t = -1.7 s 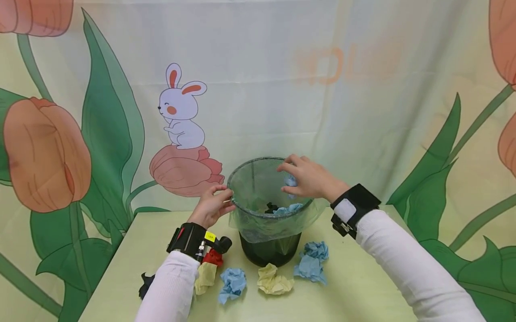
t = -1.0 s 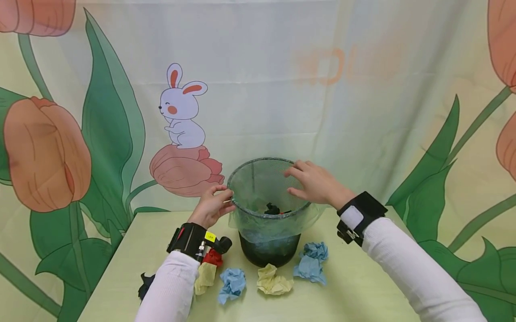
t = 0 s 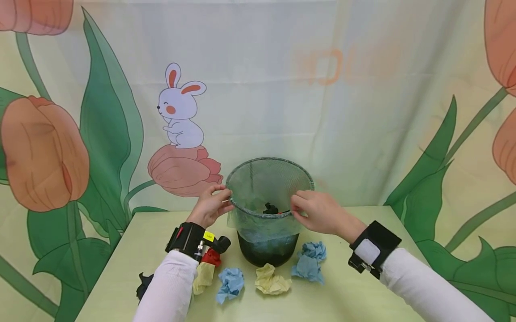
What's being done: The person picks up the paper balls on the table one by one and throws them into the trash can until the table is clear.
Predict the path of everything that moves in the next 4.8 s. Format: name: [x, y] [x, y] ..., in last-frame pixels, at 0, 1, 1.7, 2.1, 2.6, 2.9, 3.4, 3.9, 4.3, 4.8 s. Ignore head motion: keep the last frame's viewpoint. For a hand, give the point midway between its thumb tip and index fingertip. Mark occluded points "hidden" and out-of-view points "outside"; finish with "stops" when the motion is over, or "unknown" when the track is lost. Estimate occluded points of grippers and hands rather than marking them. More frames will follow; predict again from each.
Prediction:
blue paper ball: [307, 270] [307, 270] [302, 269] [302, 274] [303, 276] [303, 274] [306, 273] [306, 277] [299, 278] [287, 274]
blue paper ball: [314, 251] [314, 251] [314, 251] [315, 247] [311, 233] stops
right hand: [286, 206] [283, 244] [286, 252] [287, 260] [289, 263] [290, 260] [294, 260] [293, 263] [286, 265] [275, 260]

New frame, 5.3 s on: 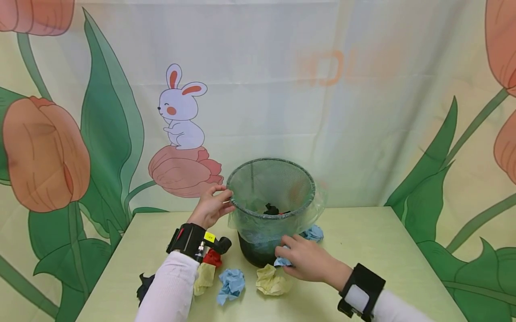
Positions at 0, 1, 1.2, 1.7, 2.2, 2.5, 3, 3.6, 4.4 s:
blue paper ball: [283, 261] [263, 232] [261, 223] [263, 200] [267, 182] [271, 175] [274, 169] [274, 172] hidden
right hand: [273, 251] [255, 224] [254, 217] [255, 197] [258, 181] [261, 174] [264, 169] [264, 171] [278, 169]

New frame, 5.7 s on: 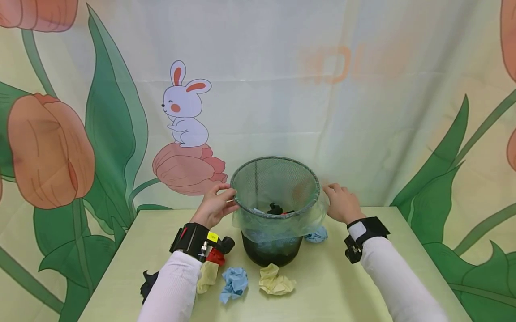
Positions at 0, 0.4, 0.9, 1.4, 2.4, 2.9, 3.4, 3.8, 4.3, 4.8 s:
blue paper ball: [316, 234] [316, 234] [313, 235] [311, 245] [313, 256] [315, 259] [320, 251] [325, 237] [330, 221] [333, 203]
right hand: [312, 191] [306, 209] [299, 223] [297, 235] [299, 247] [302, 250] [306, 242] [311, 229] [315, 214] [317, 197]

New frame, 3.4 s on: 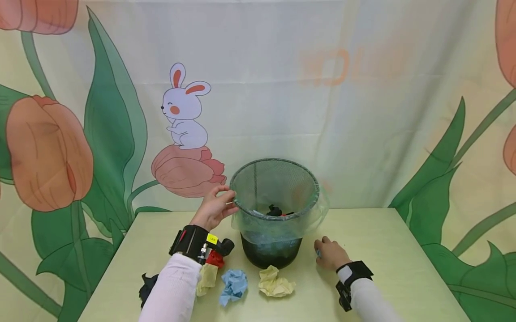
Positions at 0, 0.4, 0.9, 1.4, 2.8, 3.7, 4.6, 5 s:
blue paper ball: [319, 253] [324, 238] [329, 222] [332, 204] [308, 173] [284, 184] [276, 217] hidden
right hand: [306, 244] [310, 231] [314, 216] [316, 199] [293, 173] [269, 183] stops

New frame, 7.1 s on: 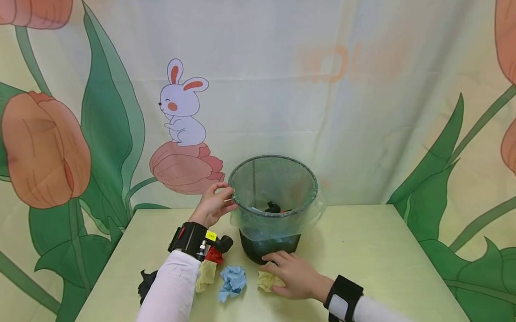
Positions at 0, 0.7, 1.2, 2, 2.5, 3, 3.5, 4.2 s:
yellow paper ball: [270, 281] [268, 280] [272, 284] [273, 287] [273, 288] [270, 291] [263, 274] [260, 256]
right hand: [257, 265] [258, 268] [260, 274] [264, 275] [263, 275] [259, 278] [251, 263] [249, 248]

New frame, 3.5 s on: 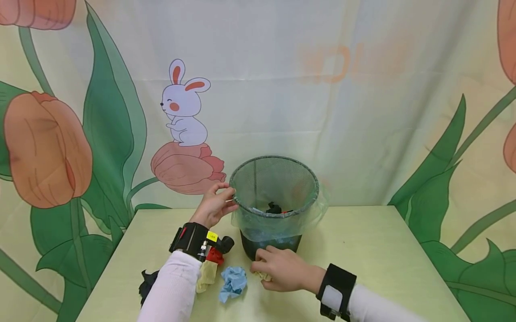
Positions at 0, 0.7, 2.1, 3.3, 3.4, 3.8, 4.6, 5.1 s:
yellow paper ball: [264, 275] [261, 256] [258, 203] [272, 172] [273, 173] [278, 175] [272, 204] [272, 204]
right hand: [252, 264] [250, 248] [245, 200] [259, 172] [260, 172] [265, 174] [272, 174] [286, 173]

